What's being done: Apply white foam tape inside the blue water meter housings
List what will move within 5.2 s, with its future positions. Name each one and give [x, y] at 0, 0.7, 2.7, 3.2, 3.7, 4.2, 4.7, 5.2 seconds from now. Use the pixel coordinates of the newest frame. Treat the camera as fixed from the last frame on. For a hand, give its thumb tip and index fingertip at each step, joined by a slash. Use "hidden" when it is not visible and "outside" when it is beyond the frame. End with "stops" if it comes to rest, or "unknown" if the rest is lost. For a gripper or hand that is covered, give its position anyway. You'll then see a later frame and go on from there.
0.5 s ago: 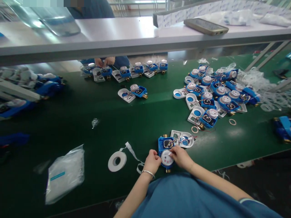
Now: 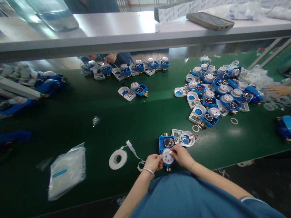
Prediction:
white meter cover: [184, 138] [184, 138] [184, 138] [181, 140] [185, 139] [190, 143] [189, 149] [175, 164]
small black wired component: hidden hidden hidden hidden hidden hidden [179, 137] [198, 140]
left hand: [162, 155]/[162, 160] [161, 155]/[161, 159] [159, 157]/[157, 152] [179, 149]/[180, 141] [192, 134]/[191, 138] [187, 142]/[187, 149] [189, 163]/[191, 166] [145, 163]/[146, 153]
right hand: [172, 153]/[171, 152] [169, 158]/[169, 153] unknown

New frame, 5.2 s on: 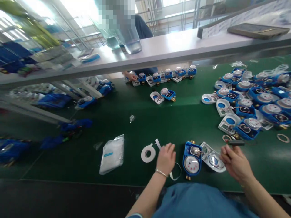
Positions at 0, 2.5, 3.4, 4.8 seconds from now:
white foam tape roll: [148, 154] [134, 194] [191, 180] [189, 173]
small black wired component: [236, 143] [213, 149] [214, 166] [199, 178]
left hand: [177, 155]/[177, 147] [137, 183]/[138, 173] [186, 171]/[196, 160] [186, 164]/[194, 163]
right hand: [226, 148]/[225, 143] [208, 148]/[208, 147] [202, 166]/[202, 167] [204, 182]/[206, 180]

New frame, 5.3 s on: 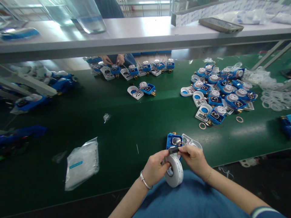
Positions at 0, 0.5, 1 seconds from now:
blue water meter: [174, 143] [174, 143] [170, 149]
white foam tape roll: [173, 170] [171, 164] [139, 174]
small black wired component: [174, 150] [175, 132] hidden
left hand: [167, 164]/[172, 153] [166, 159]/[171, 151] [167, 153]/[160, 142]
right hand: [180, 153]/[179, 153] [179, 136]/[179, 137] [173, 137]/[174, 139]

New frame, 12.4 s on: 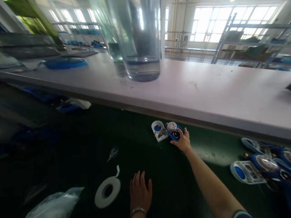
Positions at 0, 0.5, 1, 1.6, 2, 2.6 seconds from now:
blue water meter: [175, 131] [185, 209] outside outside stops
white meter cover: [160, 131] [159, 192] outside outside outside hidden
left hand: [149, 181]/[144, 173] [146, 183]/[144, 174] outside outside outside outside
right hand: [174, 141]/[181, 131] outside/[192, 207] outside outside unknown

